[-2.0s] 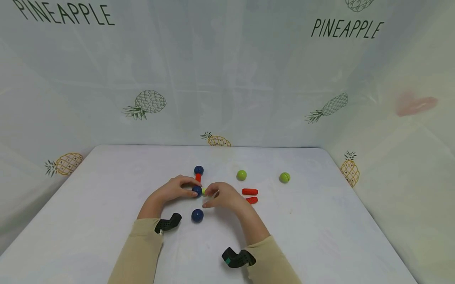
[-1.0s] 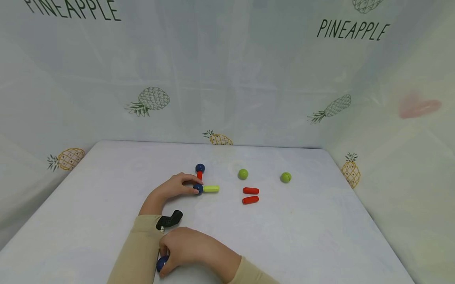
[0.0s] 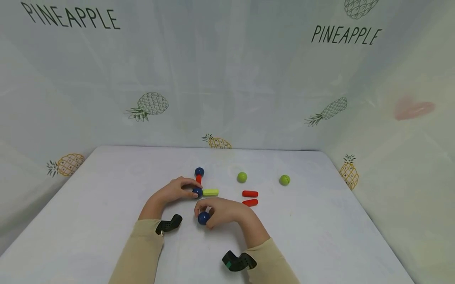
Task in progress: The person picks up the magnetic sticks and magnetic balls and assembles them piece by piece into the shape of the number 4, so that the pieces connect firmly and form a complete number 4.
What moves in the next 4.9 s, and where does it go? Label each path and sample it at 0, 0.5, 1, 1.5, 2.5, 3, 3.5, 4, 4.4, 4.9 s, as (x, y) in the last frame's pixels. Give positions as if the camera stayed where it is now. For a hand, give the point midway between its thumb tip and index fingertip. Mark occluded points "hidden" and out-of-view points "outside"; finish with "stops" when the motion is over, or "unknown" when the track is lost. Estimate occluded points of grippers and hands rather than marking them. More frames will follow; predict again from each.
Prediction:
blue magnetic ball: (203, 218) (217, 203) (225, 194) stops
right hand: (202, 225) (211, 211) (220, 199) (221, 197) (225, 194) (237, 192) (244, 200) (245, 207) (245, 208) (243, 201)

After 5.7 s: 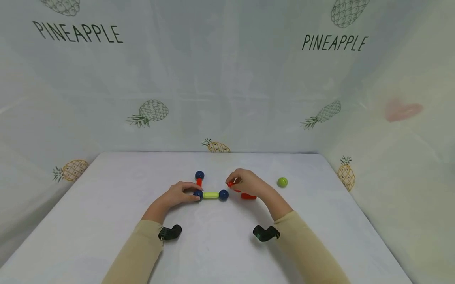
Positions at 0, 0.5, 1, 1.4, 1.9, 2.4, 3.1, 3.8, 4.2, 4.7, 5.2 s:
red magnetic stick: (234, 186) (229, 186) (226, 182) (225, 180) (224, 182) stops
right hand: (229, 187) (223, 185) (222, 180) (221, 178) (221, 180) (221, 180) (222, 180) (231, 177) (236, 177) (239, 179) (238, 180)

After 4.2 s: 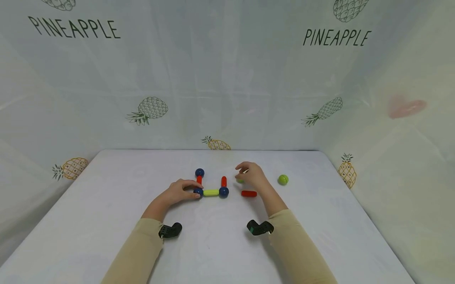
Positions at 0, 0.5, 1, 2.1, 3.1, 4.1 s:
green magnetic ball: (240, 180) (241, 178) (241, 177) (237, 173) (225, 170) (223, 171)
right hand: (236, 174) (239, 177) (239, 178) (234, 175) (224, 171) (222, 171)

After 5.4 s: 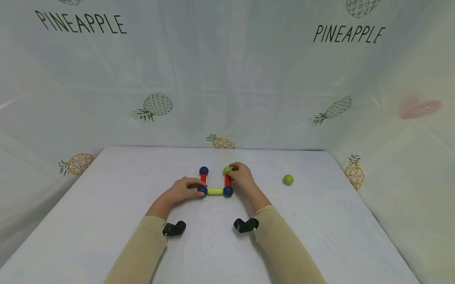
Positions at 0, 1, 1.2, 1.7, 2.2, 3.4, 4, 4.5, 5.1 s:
red magnetic stick: (250, 193) (250, 193) (250, 193) (250, 193) hidden (252, 193) (248, 191) (244, 196) (236, 201)
right hand: (229, 170) (237, 175) (238, 177) (243, 184) (247, 190) (249, 196) (246, 195) (240, 195) (234, 199)

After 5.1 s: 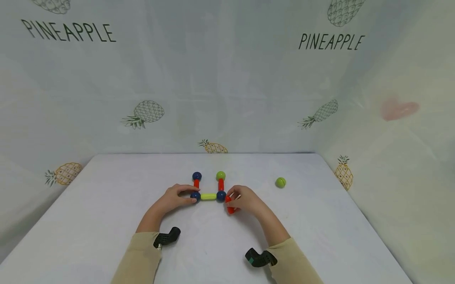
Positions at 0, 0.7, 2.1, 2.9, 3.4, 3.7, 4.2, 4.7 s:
right hand: (227, 203) (221, 207) (221, 206) (241, 186) (257, 179) (265, 176) (276, 176) (283, 178)

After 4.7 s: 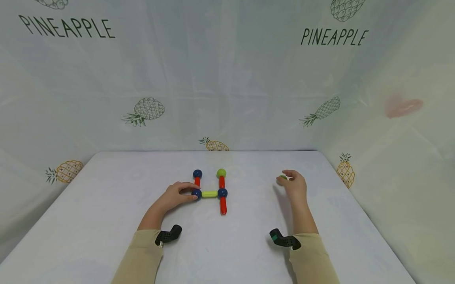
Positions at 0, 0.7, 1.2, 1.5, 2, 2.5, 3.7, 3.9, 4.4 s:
green magnetic ball: (282, 178) (280, 180) (281, 181) (281, 181) (281, 181) (280, 181) (250, 188) (246, 191) (240, 198)
right hand: (284, 176) (284, 180) (284, 182) (284, 183) (284, 183) (283, 182) (250, 191) (246, 193) (237, 201)

